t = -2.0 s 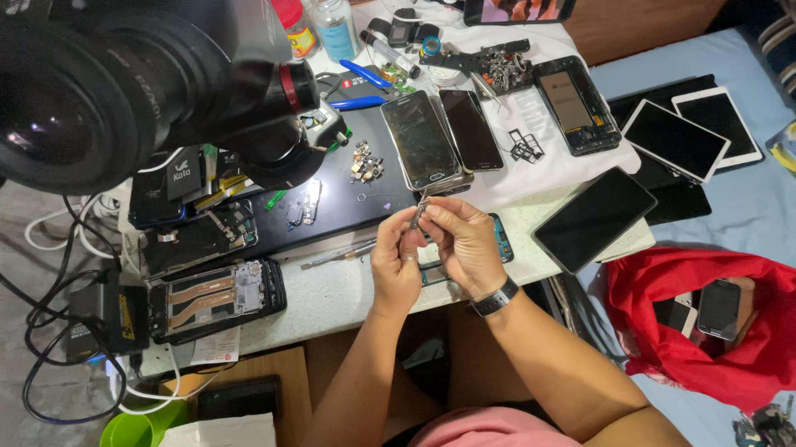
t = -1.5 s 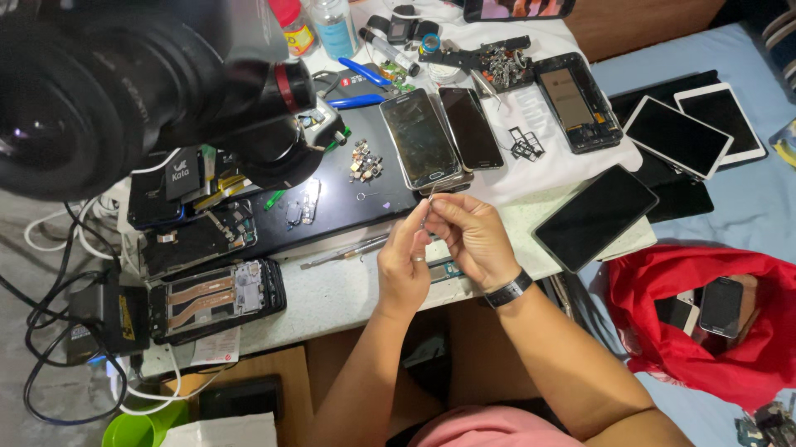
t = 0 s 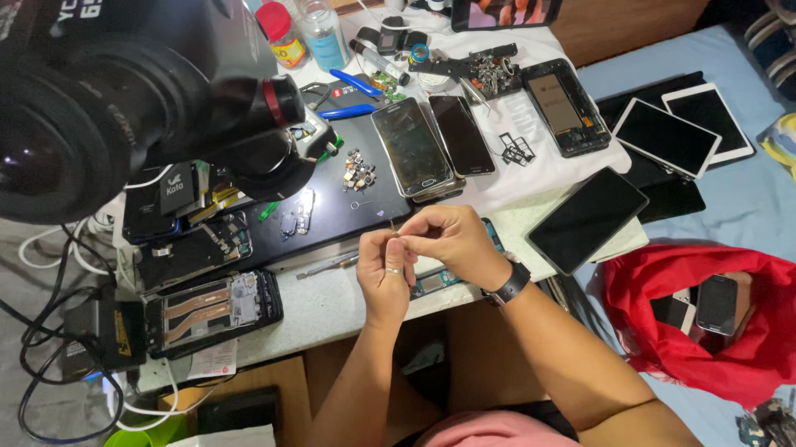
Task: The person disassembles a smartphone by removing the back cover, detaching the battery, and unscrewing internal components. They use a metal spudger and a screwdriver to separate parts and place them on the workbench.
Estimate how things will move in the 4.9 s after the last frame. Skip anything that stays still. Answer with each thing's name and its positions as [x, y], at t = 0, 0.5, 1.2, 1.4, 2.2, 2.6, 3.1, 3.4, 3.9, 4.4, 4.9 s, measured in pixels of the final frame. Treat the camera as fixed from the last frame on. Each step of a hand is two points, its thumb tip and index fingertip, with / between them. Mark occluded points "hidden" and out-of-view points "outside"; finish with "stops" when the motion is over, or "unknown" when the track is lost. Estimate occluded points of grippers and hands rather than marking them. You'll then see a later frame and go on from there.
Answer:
precision screwdriver with red cap: [400, 258] [399, 263] [400, 273] [397, 268] [385, 260] [383, 274] [401, 276] [410, 275] [407, 260] [393, 272] [344, 269]
left hand: [395, 240]/[398, 239] [389, 234]/[395, 246] [392, 235]/[397, 238] [392, 234]/[392, 241] [372, 230]/[380, 233] [369, 236]/[382, 237] [399, 256]/[404, 231] [415, 259]/[413, 232] [420, 262]/[418, 240] [394, 253]/[395, 241] [357, 254]/[359, 253]
right hand: [406, 239]/[403, 235] [403, 242]/[403, 239] [514, 75]/[516, 71] [504, 83]/[509, 76] [511, 126]/[522, 129] [457, 280]/[461, 268] [427, 256]/[427, 248] [421, 252]/[418, 245] [425, 250]/[425, 250] [488, 128]/[491, 129] [491, 152]/[496, 148]

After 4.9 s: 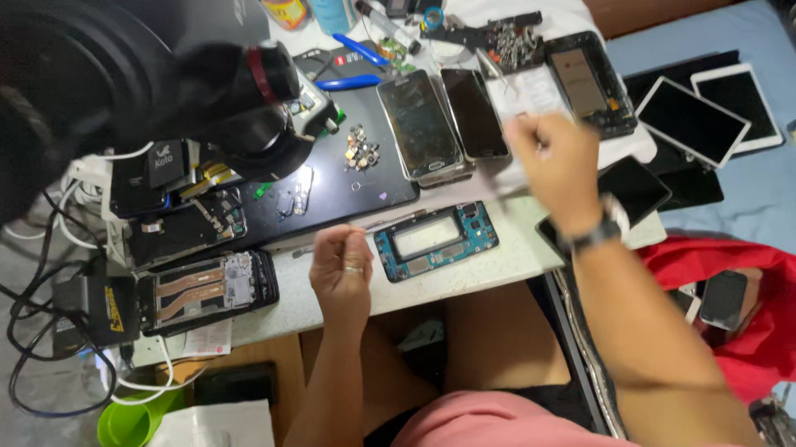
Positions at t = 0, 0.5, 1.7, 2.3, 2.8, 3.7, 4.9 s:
precision screwdriver with red cap: [345, 252] [331, 273] [390, 294] [391, 297] [362, 296] [343, 276] [417, 294]
phone frame with teal circuit board: [435, 241] [428, 256] [435, 257] [442, 246] [438, 237] stops
left hand: [359, 236]/[361, 235] [343, 257]/[334, 251] [415, 285]/[407, 268] [409, 277]/[402, 266] [381, 268]/[374, 252] [346, 260]/[347, 247] [428, 275]/[428, 254]
right hand: [511, 130]/[517, 125] [463, 269]/[464, 249] [461, 274]/[477, 217] [502, 237]/[507, 199] [497, 225]/[493, 207] stops

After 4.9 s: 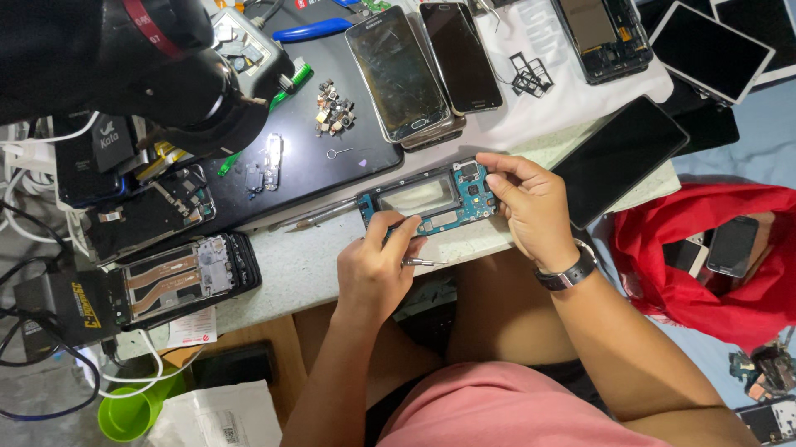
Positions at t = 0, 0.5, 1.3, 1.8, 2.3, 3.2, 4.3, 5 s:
precision screwdriver with red cap: [407, 262] [405, 261] [406, 261] [405, 259] [405, 258] [396, 246] [409, 226] hidden
left hand: [418, 242]/[416, 220] [413, 237]/[412, 220] [415, 236]/[410, 221] [410, 236]/[407, 223] [414, 235]/[410, 225] [413, 248]/[403, 220] [405, 221]/[418, 203] [418, 230]/[428, 214]
right hand: [491, 179]/[482, 159] [481, 218]/[475, 149] [479, 221]/[474, 150] [474, 219]/[472, 162] [480, 221]/[484, 168] [477, 223]/[487, 170] stops

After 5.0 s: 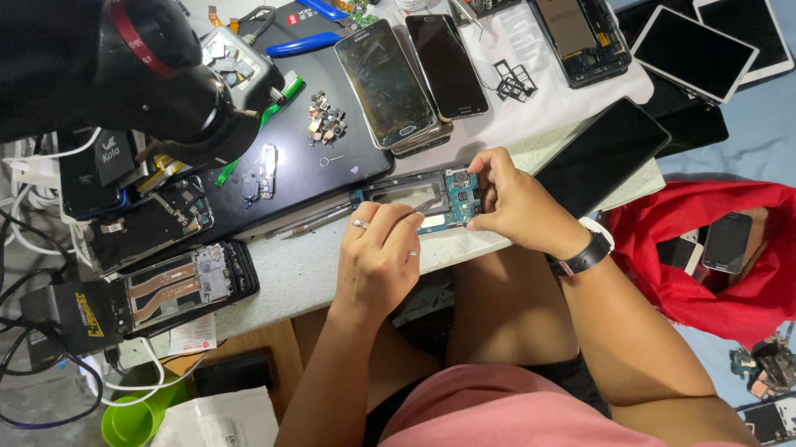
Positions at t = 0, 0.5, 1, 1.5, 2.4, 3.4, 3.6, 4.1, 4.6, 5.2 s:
precision screwdriver with red cap: hidden hidden hidden [406, 227] [405, 149] [427, 130] [425, 127] [429, 135] [400, 188] [402, 206]
left hand: [412, 232]/[420, 216] [422, 241]/[429, 224] [440, 251]/[439, 243] [411, 232]/[413, 222] [412, 151]/[386, 123] [434, 140]/[405, 84] [431, 136]/[401, 77] [435, 142]/[404, 91] [411, 196]/[366, 165] [411, 212]/[371, 186]

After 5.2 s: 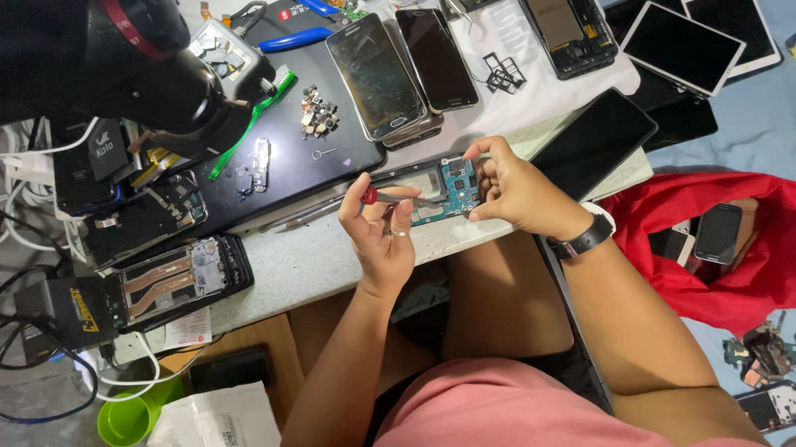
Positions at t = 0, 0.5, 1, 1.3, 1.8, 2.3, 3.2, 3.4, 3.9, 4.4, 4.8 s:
precision screwdriver with red cap: [398, 199] [402, 206] [411, 213] [407, 213] [407, 210] [416, 207] hidden hidden hidden hidden hidden
left hand: [407, 205]/[367, 179] [411, 211]/[376, 196] [421, 215]/[394, 211] [418, 215]/[390, 206] [414, 212]/[383, 192] [431, 206]/[406, 191] [446, 206]/[462, 179] [453, 197]/[470, 177] [451, 193]/[457, 180] [460, 195]/[459, 181] [464, 195]/[460, 186]
right hand: [472, 220]/[468, 161] [472, 219]/[469, 161] [472, 220]/[470, 161] [472, 219]/[469, 161] [468, 220]/[458, 156] [459, 220]/[459, 190] [458, 217]/[462, 196] [461, 217]/[463, 192] [461, 215]/[471, 192] [460, 221]/[478, 175] [460, 220]/[473, 188]

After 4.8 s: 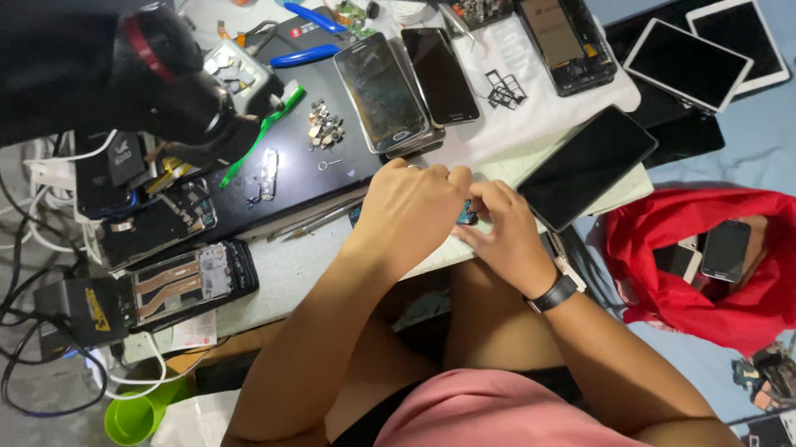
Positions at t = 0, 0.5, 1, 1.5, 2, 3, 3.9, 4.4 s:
precision screwdriver with red cap: hidden hidden hidden hidden [318, 235] [320, 257] [323, 252] hidden
left hand: [457, 205]/[453, 197] [457, 208]/[443, 195] [445, 202]/[445, 190] [428, 188]/[418, 189] [340, 215]/[329, 211] [332, 251]/[323, 250] [326, 260]/[324, 248] [345, 262]/[347, 249]
right hand: [455, 230]/[468, 199] [451, 231]/[457, 205] [450, 230]/[456, 206] [449, 223]/[451, 206] [447, 213]/[451, 211] [485, 87]/[491, 81] [418, 210]/[408, 189] [395, 253]/[387, 229]

